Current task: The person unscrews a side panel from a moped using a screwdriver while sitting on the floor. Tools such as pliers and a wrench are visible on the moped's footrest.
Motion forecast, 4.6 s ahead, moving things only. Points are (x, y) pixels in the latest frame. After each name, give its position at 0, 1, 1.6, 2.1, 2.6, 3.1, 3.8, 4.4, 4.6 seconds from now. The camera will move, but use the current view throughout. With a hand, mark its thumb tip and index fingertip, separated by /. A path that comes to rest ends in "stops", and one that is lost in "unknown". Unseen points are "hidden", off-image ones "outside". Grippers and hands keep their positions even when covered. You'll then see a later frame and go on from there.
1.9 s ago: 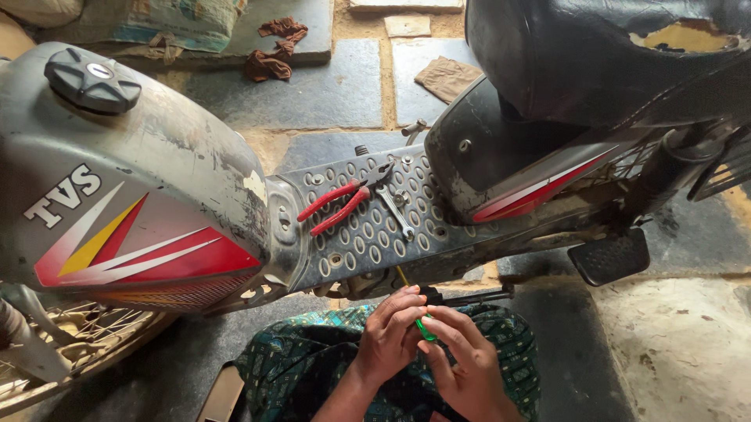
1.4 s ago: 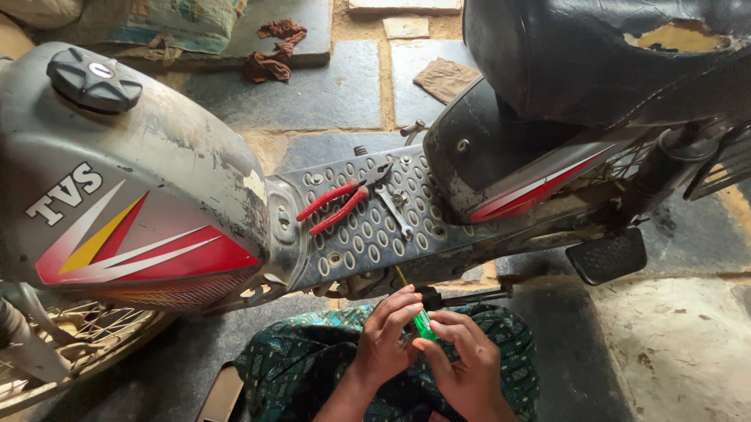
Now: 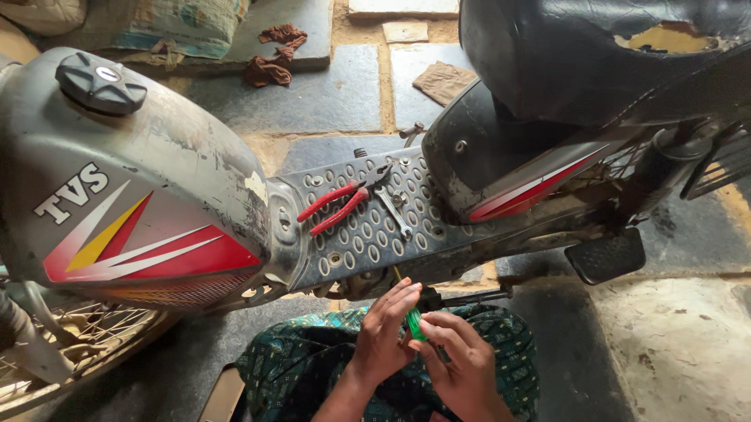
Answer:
left hand: (423, 322)/(414, 294) (427, 326)/(418, 307) (427, 332)/(413, 317) (425, 325)/(416, 311) (425, 320)/(417, 306) (430, 325)/(416, 310) (419, 319)/(421, 303) (425, 325)/(413, 312) (420, 323)/(415, 311)
right hand: (414, 341)/(424, 323) (421, 339)/(425, 320) (410, 343)/(433, 332) (422, 342)/(442, 329) (426, 337)/(424, 318) (420, 333)/(438, 321) (425, 338)/(427, 313) (420, 335)/(437, 322) (416, 341)/(432, 323)

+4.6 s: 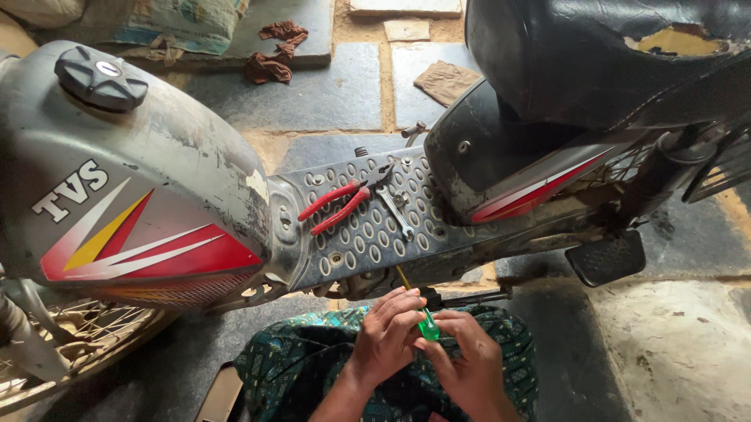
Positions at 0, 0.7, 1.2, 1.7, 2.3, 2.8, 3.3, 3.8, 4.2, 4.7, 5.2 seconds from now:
left hand: (423, 324)/(418, 312) (433, 328)/(423, 306) (431, 323)/(427, 309) (435, 329)/(421, 309) (428, 324)/(422, 309) (427, 326)/(416, 313) (429, 324)/(426, 306) (429, 326)/(427, 300) stops

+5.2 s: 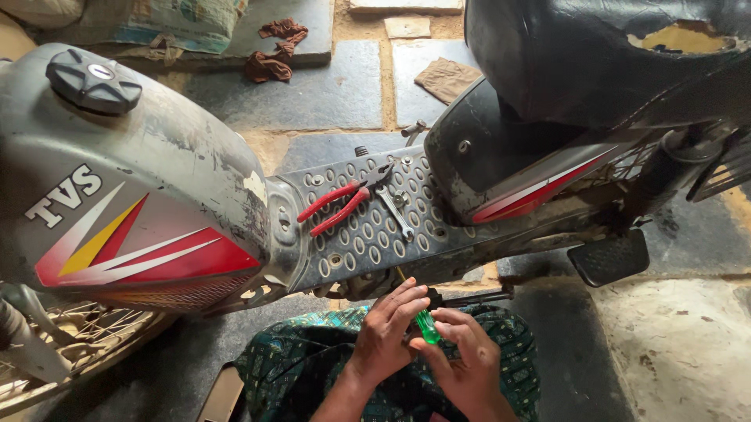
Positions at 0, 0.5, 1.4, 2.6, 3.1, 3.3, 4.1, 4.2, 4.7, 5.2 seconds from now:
green-handled screwdriver: (425, 322) (419, 320) (422, 269) (442, 265) (452, 265) (437, 262) (420, 262) (418, 268) (420, 269) (413, 267)
left hand: (426, 328)/(424, 300) (411, 319)/(422, 293) (421, 283)/(429, 249) (426, 277)/(428, 225) (408, 237)/(418, 214) (412, 239)/(421, 217) (424, 286)/(426, 253) (424, 285)/(426, 251) (421, 281)/(424, 256) (426, 280)/(419, 254)
right hand: (414, 342)/(437, 326) (425, 339)/(425, 318) (426, 274)/(432, 263) (451, 267)/(458, 254) (470, 273)/(481, 259) (443, 268)/(453, 259) (424, 278)/(429, 255) (428, 286)/(425, 261) (426, 283)/(426, 253) (418, 279)/(415, 258)

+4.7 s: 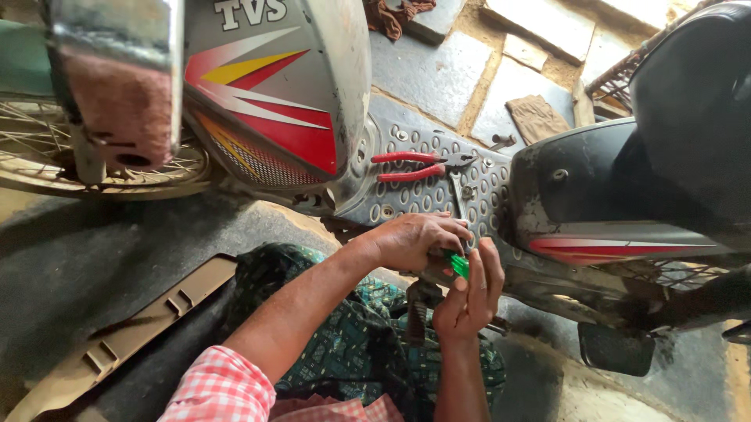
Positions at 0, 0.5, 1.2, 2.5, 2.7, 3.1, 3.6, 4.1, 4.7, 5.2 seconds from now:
green-handled screwdriver: (458, 263) (451, 258) (456, 264) (407, 261) (404, 267) (370, 277) hidden hidden hidden hidden
left hand: (446, 275)/(462, 254) (450, 276)/(457, 250) (449, 278)/(452, 255) (399, 263)/(412, 239) (394, 267)/(402, 243) (380, 273)/(382, 244) (384, 279)/(385, 248) (381, 293)/(380, 271) (348, 279)/(349, 251) (343, 270)/(348, 249)
right hand: (464, 276)/(477, 251) (457, 269)/(466, 250) (457, 278)/(468, 259) (401, 265)/(403, 259) (395, 268)/(394, 261) (369, 281)/(369, 259) (362, 285)/(356, 266) (362, 296)/(359, 289) (334, 281)/(333, 277) (333, 276)/(329, 268)

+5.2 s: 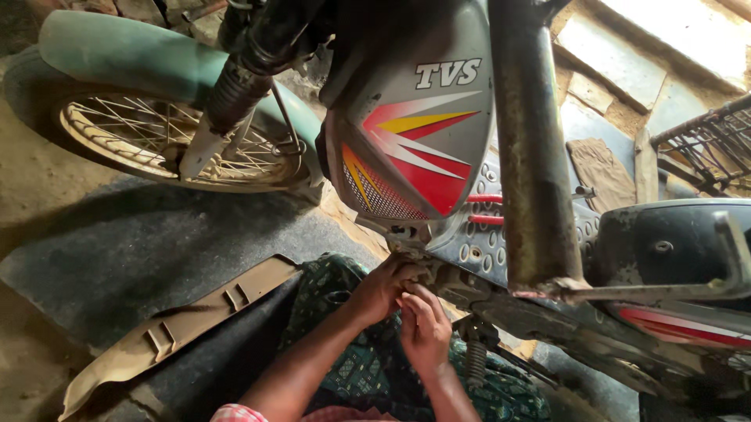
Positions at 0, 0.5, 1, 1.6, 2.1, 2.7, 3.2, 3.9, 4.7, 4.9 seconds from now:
left hand: (410, 296)/(421, 278) (393, 259)/(409, 260) (404, 260)/(413, 264) (400, 256)/(408, 255) (396, 253)/(405, 255) (396, 253)/(406, 258) (395, 246)/(400, 253) (389, 241)/(394, 246) (385, 240)/(396, 238) (391, 249)/(401, 246)
right hand: (407, 302)/(408, 295) (402, 286)/(414, 275) (402, 294)/(409, 282) (411, 285)/(413, 268) (402, 283)/(407, 272) (401, 285)/(404, 278) (399, 284)/(403, 258) (396, 275)/(402, 250) (393, 271)/(401, 246) (401, 280)/(404, 265)

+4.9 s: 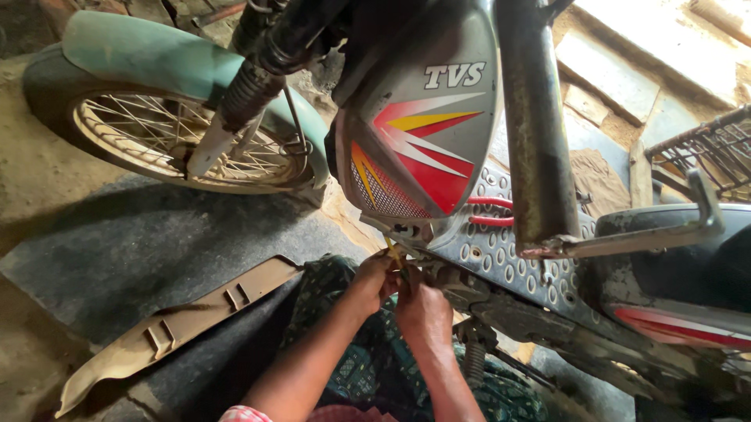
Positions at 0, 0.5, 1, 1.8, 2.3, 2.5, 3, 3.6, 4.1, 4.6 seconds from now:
green-handled screwdriver: (400, 268) (400, 265) (394, 261) (396, 265) (400, 266) (401, 268) (401, 264) (401, 269) (392, 260) (385, 261)
right hand: (401, 282)/(404, 268) (402, 274)/(404, 264) (396, 274)/(402, 258) (401, 287)/(399, 269) (403, 289)/(406, 276) (403, 282)/(406, 282) (407, 280)/(405, 265) (399, 282)/(402, 268) (395, 278)/(403, 262) (387, 270)/(397, 251)

